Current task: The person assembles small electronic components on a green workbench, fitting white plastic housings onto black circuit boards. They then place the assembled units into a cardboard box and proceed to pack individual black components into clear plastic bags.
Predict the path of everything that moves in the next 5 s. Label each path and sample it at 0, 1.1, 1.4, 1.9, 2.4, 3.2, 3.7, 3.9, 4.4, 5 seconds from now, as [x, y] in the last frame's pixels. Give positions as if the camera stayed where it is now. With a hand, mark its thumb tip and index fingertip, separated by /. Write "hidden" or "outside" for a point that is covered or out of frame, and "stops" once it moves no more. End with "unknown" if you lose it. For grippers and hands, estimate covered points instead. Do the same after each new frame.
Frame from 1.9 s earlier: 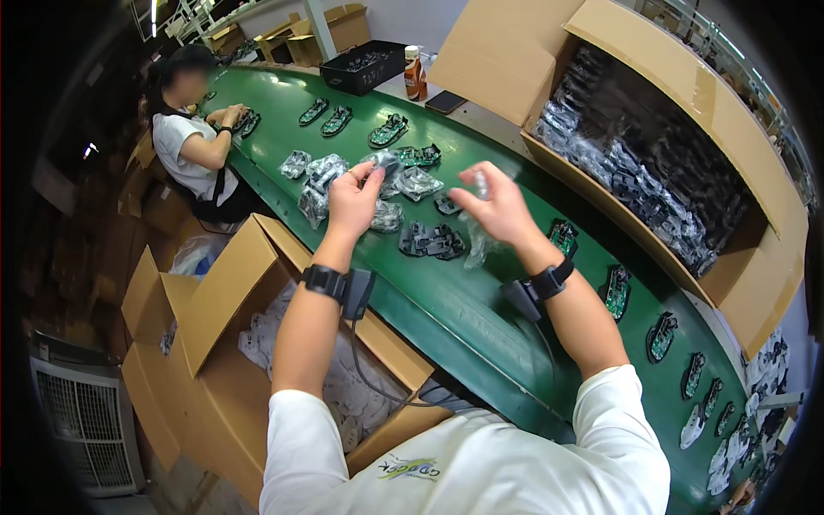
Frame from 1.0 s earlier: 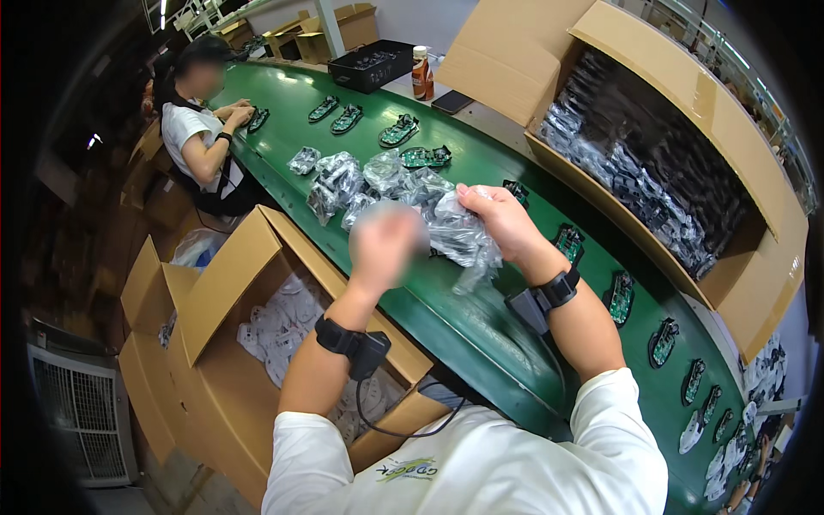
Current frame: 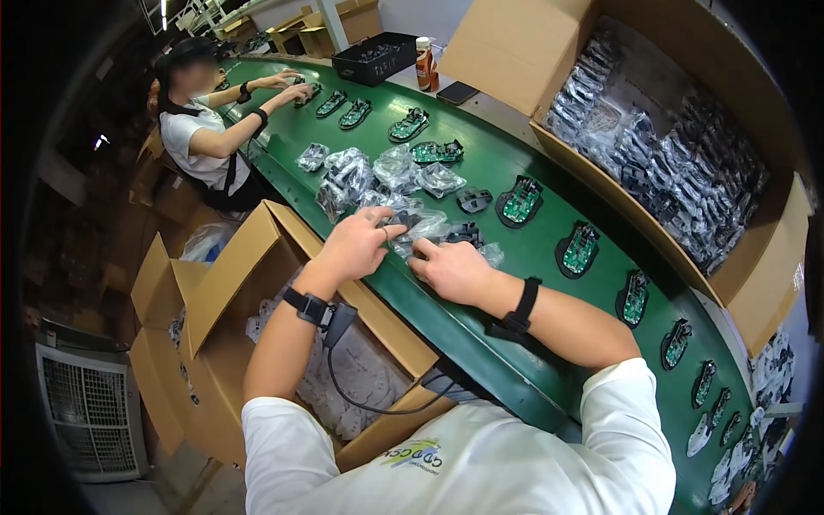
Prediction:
bunch of empty clear plastic bags: [487, 255] [524, 208] [493, 236] [501, 214] [522, 212] [523, 231] [483, 248] [488, 244] [506, 239] [491, 227]
black component in clear bag: [440, 179] [454, 184] [476, 169] [463, 194] [449, 188] hidden hidden hidden hidden hidden
black component in clear bag: [368, 206] [368, 206] [368, 206] hidden hidden [462, 211] [440, 193] [448, 205] hidden hidden
black component in clear bag: hidden hidden hidden hidden hidden hidden hidden hidden [439, 217] [473, 198]
left hand: [385, 244]/[397, 234] [447, 202]/[454, 180] [459, 174]/[459, 168] [433, 179]/[432, 179] [422, 165]/[422, 166] [436, 203]/[426, 208] [428, 194]/[421, 180] [422, 212]/[421, 197] [411, 210]/[406, 202] [411, 220]/[415, 215]
right hand: [424, 277]/[421, 268] [518, 151]/[533, 167] [479, 177]/[492, 171] [500, 184]/[487, 173] [491, 173]/[488, 170] [501, 183]/[500, 174] [464, 193]/[458, 185] [474, 193]/[466, 187] [483, 202]/[515, 213] [468, 183]/[465, 175]

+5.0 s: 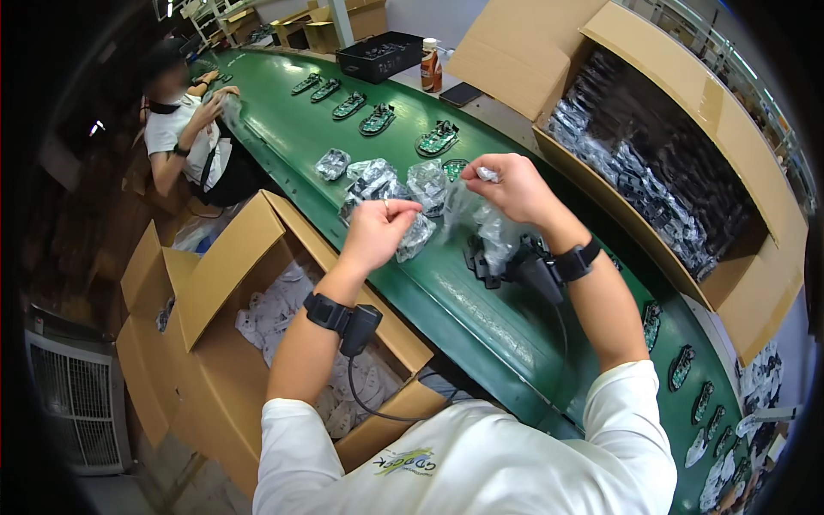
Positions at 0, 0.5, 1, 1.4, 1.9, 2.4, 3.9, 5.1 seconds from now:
bunch of empty clear plastic bags: [492, 225] [545, 227] [543, 256] [557, 241] [536, 226] [529, 200] [527, 256] [562, 208]
black component in clear bag: [475, 195] [512, 177] [498, 225] [484, 206] [483, 194] [503, 168] hidden hidden
black component in clear bag: hidden hidden hidden hidden hidden hidden [406, 196] [364, 164]
left hand: [410, 214]/[414, 210] [499, 220]/[483, 182] [478, 221]/[480, 202] [457, 200]/[459, 200] [450, 185]/[452, 180] [463, 178]/[458, 137] [472, 214]/[474, 197] [471, 256]/[477, 207]
right hand: [471, 180]/[468, 172] [544, 153]/[530, 145] [522, 194]/[515, 195] [511, 202]/[515, 193] [512, 176]/[511, 171] [532, 155]/[526, 149] [518, 215]/[511, 201] [585, 173]/[592, 191]

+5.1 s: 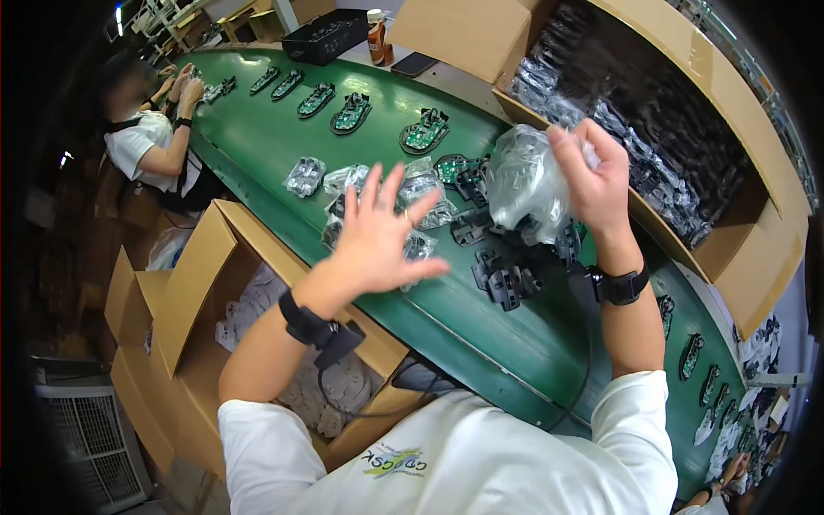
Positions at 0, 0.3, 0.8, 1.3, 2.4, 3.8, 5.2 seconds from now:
bunch of empty clear plastic bags: [528, 180] [542, 192] [494, 237] [495, 234] [496, 214] [474, 227] [469, 243]
black component in clear bag: [424, 193] [424, 193] [417, 177] [446, 223] [414, 195] hidden hidden
black component in clear bag: [416, 248] [416, 248] [416, 248] [416, 248] hidden [403, 187] hidden
black component in clear bag: hidden [295, 198] [304, 196] [304, 196] [304, 196] hidden [393, 186]
black component in clear bag: [333, 233] [270, 175] [261, 196] stops
black component in clear bag: [345, 182] [298, 138] [270, 148] stops
black component in clear bag: [305, 176] [284, 139] [255, 152] stops
left hand: [430, 245]/[432, 189] [363, 173]/[363, 126] [415, 187]/[414, 156] [407, 204]/[416, 199] [386, 173]/[393, 162] [377, 187]/[380, 166] [392, 205]/[384, 156]
right hand: [551, 137]/[562, 158] [580, 152]/[581, 139] [460, 180]/[463, 151] [444, 196]/[458, 185] [450, 168]/[439, 155] [420, 183]/[418, 166] [417, 196]/[413, 164]

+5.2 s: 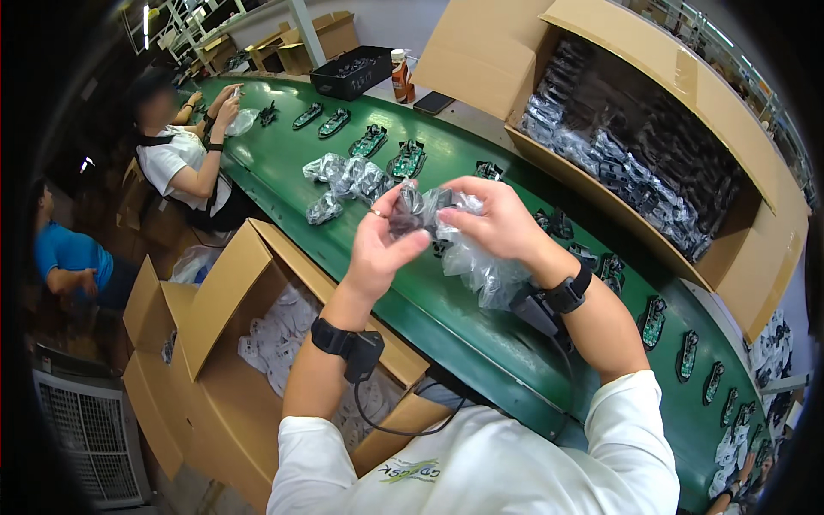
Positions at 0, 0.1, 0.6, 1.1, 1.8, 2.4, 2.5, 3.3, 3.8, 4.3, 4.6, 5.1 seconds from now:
bunch of empty clear plastic bags: [487, 261] [489, 256] [490, 263] [494, 236] [487, 223] [494, 215] [498, 228] [490, 260] [505, 238] [508, 247] [481, 239] [498, 225]
black component in clear bag: [372, 183] [372, 183] [372, 183] hidden hidden [405, 167] [427, 177] [429, 207] [423, 210] [436, 225] hidden hidden
black component in clear bag: [349, 178] [349, 178] [349, 178] [349, 178] [349, 178] [349, 178] [349, 178] [349, 178] [349, 178] [349, 178] [349, 178] [396, 176]
left hand: [420, 226]/[413, 184] [394, 212]/[397, 195] [378, 194]/[395, 196] [383, 194]/[383, 199] [383, 178]/[395, 173] [405, 191]/[395, 177] [417, 208]/[409, 187] [402, 194]/[410, 192] [396, 200]/[405, 192] [432, 249]/[416, 230] [439, 201]/[449, 197] [409, 189]/[399, 168]
right hand: [441, 219]/[438, 192] [448, 216]/[443, 187] [474, 196]/[457, 179] [461, 187]/[459, 179] [457, 164]/[460, 155] [475, 192]/[487, 181] [468, 191]/[469, 172] [456, 221]/[449, 194] [469, 208]/[464, 204] [467, 199]/[468, 195] [447, 208]/[457, 192] [480, 179]/[483, 175]

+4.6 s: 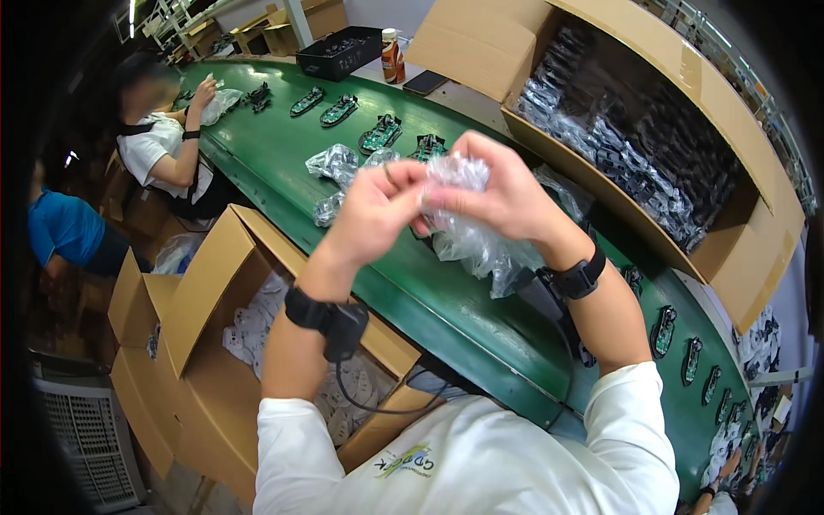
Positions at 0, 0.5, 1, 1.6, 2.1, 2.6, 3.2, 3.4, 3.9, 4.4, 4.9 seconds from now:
bunch of empty clear plastic bags: [476, 225] [493, 210] [496, 229] [468, 271] [482, 254] [474, 219] [490, 216] [474, 250] [484, 238] [514, 236] [518, 224]
black component in clear bag: [381, 158] [384, 157] [428, 189] [420, 200] [418, 223] [416, 165] hidden hidden hidden hidden hidden
black component in clear bag: [328, 210] [328, 210] [328, 210] hidden hidden hidden [331, 206] [385, 194] [446, 206] [459, 220] [445, 224]
black component in clear bag: [347, 170] [347, 170] [347, 170] [347, 170] [347, 170] [347, 170] [347, 170] [347, 170] [347, 170] [347, 170] [365, 184]
left hand: [432, 185]/[442, 181] [396, 170]/[385, 149] [420, 172]/[425, 162] [380, 196]/[389, 185] [383, 189]/[413, 185] [386, 153]/[408, 137] [343, 216]/[327, 204] [374, 192]/[364, 178] [415, 210]/[425, 209] [409, 231]/[418, 224] [402, 207]/[402, 205]
right hand: [441, 192]/[451, 175] [476, 162]/[479, 157] [454, 188]/[457, 154] [439, 219]/[434, 201] [434, 210]/[430, 200] [430, 159]/[442, 155] [466, 170]/[475, 168] [410, 230]/[431, 183] [468, 209]/[469, 193] [479, 205]/[480, 214] [500, 190]/[491, 177]

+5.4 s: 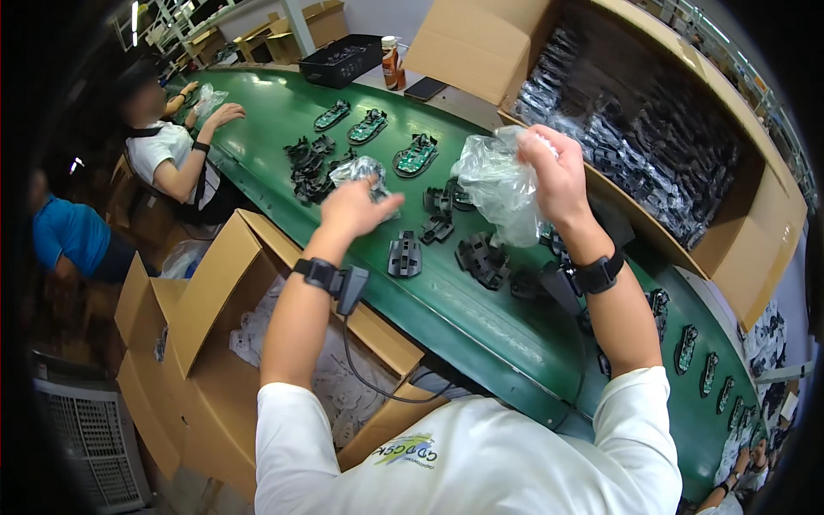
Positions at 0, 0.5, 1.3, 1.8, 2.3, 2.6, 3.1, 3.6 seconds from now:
bunch of empty clear plastic bags: [505, 180] [466, 233] [487, 217] [486, 215] [484, 202] [517, 188] [592, 394] [690, 305]
black component in clear bag: [377, 193] [418, 195] [422, 196] [426, 215] hidden hidden hidden hidden
left hand: [391, 201]/[371, 182] [398, 172]/[400, 160] [391, 179]/[396, 164] [388, 196]/[396, 189] [445, 168]/[459, 167] [487, 146]/[491, 146] [608, 363]/[625, 359] [670, 316]/[680, 299]
right hand: [517, 145]/[514, 154] [452, 196]/[454, 157] [481, 174]/[471, 157] [475, 181]/[466, 175] [468, 205]/[479, 148] [521, 161]/[513, 144] [603, 380]/[615, 344] [700, 292]/[702, 267]

